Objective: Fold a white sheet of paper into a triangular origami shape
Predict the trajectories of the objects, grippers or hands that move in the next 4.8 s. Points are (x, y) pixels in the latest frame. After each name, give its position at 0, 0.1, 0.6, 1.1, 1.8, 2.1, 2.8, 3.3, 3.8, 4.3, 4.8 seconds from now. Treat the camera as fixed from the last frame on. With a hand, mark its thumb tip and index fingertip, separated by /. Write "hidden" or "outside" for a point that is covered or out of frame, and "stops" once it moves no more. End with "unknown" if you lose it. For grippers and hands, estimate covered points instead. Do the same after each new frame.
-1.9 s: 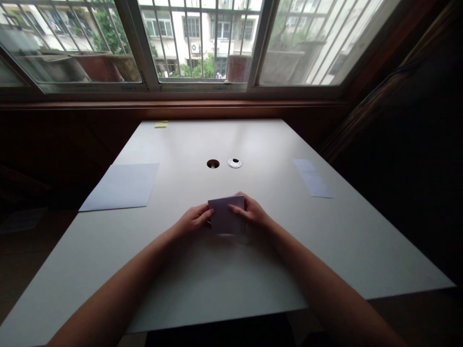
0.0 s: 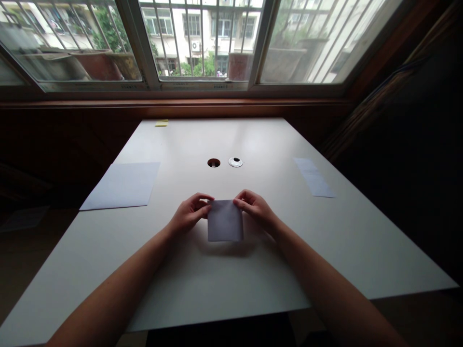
right hand: (235, 201)/(238, 204) (235, 202)/(238, 202) (237, 199)/(242, 195) (237, 198)/(237, 193) (239, 197)/(239, 199) (240, 195)/(240, 199) (240, 197)/(241, 199) (242, 196)/(241, 197) (242, 195)/(243, 198) (245, 193)/(247, 195) (233, 202)/(232, 203)

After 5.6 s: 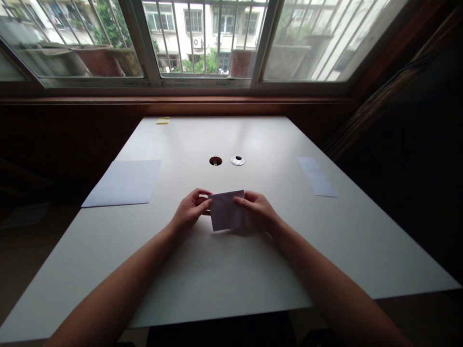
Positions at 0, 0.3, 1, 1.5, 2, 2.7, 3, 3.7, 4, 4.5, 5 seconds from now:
folded white paper square: (227, 210) (228, 211) (228, 212) (227, 210) (229, 207) (227, 204) (225, 203) (224, 201) (222, 198) (221, 197) (221, 191)
left hand: (213, 201)/(212, 197) (213, 200)/(212, 198) (215, 203)/(213, 205) (213, 201)/(211, 204) (216, 202)/(213, 205) (216, 206)/(214, 210) (216, 205)/(214, 209) (214, 203)/(211, 208) (212, 200)/(208, 206) (211, 199)/(209, 205) (212, 198)/(210, 202)
right hand: (236, 200)/(233, 200) (237, 199)/(235, 199) (236, 200)/(234, 200) (235, 201)/(232, 201) (238, 200)/(238, 202) (242, 193)/(242, 198) (236, 199)/(234, 202) (237, 200)/(237, 205) (242, 195)/(243, 202) (239, 199)/(240, 204) (240, 196)/(239, 198)

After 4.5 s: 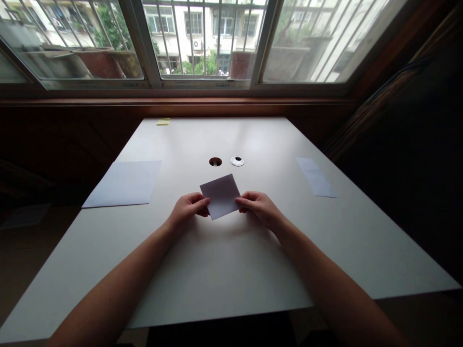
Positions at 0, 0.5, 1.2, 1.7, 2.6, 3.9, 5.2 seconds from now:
folded white paper square: (221, 197) (220, 191) (219, 189) (224, 191) (220, 199) (224, 200) (230, 191)
left hand: (211, 199)/(209, 205) (211, 198)/(210, 202) (212, 200)/(210, 205) (212, 199)/(211, 205) (207, 201)/(210, 199) (218, 208)/(204, 179) (207, 195)/(206, 189)
right hand: (238, 199)/(239, 204) (239, 196)/(239, 198) (242, 192)/(237, 191) (238, 197)/(239, 205) (246, 190)/(239, 197) (240, 193)/(238, 200) (231, 204)/(234, 211)

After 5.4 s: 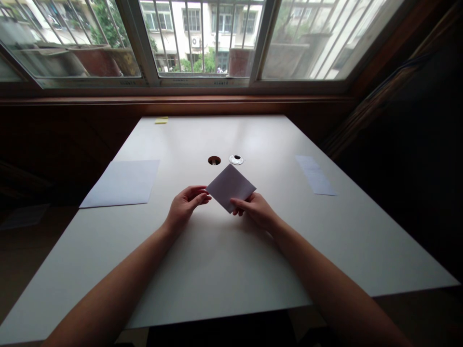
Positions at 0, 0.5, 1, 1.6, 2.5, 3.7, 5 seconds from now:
folded white paper square: (231, 188) (232, 186) (232, 186) (231, 188) (226, 193) (222, 198) (219, 195)
left hand: (206, 195)/(206, 188) (207, 196)/(208, 185) (207, 196)/(210, 183) (206, 195)/(203, 179) (206, 195)/(206, 202) (207, 196)/(203, 184) (212, 212)/(222, 208)
right hand: (231, 200)/(232, 207) (232, 199)/(232, 205) (233, 198)/(232, 203) (232, 201)/(231, 205) (230, 209)/(229, 215) (231, 205)/(231, 190) unknown

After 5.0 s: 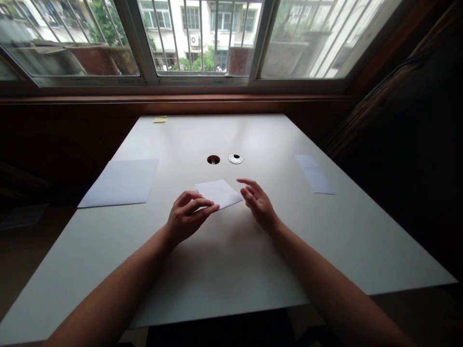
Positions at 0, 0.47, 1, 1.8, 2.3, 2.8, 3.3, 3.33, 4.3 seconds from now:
folded white paper square: (218, 194) (220, 198) (220, 197) (215, 195) (221, 205) (230, 196) (224, 195) stops
left hand: (211, 211)/(221, 207) (214, 214)/(225, 211) (213, 214)/(221, 211) (205, 208)/(210, 207) (202, 200)/(201, 198) (215, 203)/(214, 208) (208, 196)/(208, 191) (208, 195)/(208, 190) (208, 199)/(209, 186)

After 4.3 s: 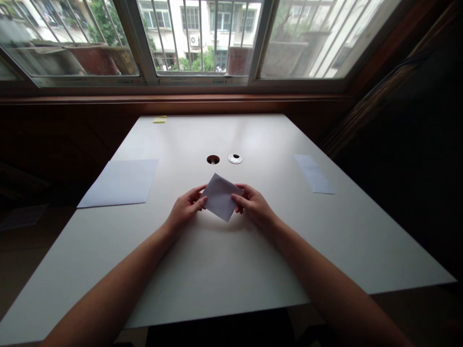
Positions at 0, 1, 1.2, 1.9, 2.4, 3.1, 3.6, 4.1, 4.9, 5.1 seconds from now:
folded white paper square: (221, 197) (222, 234) (220, 236) (220, 241) (212, 226) (215, 227) (222, 233) (231, 227) (230, 214) (226, 210)
left hand: (208, 199)/(208, 186) (218, 211)/(217, 219) (219, 210)/(218, 215) (219, 211)/(217, 215) (207, 199)/(205, 204) (210, 200)/(209, 205) (218, 209)/(217, 213) (218, 210)/(217, 215) (212, 201)/(214, 198) (214, 205)/(213, 208)
right hand: (233, 196)/(230, 188) (225, 209)/(223, 211) (223, 211)/(223, 214) (222, 213)/(222, 216) (225, 211)/(226, 213) (227, 206)/(225, 207) (224, 212)/(225, 216) (233, 200)/(238, 207) (239, 191)/(240, 198) (236, 194)/(235, 200)

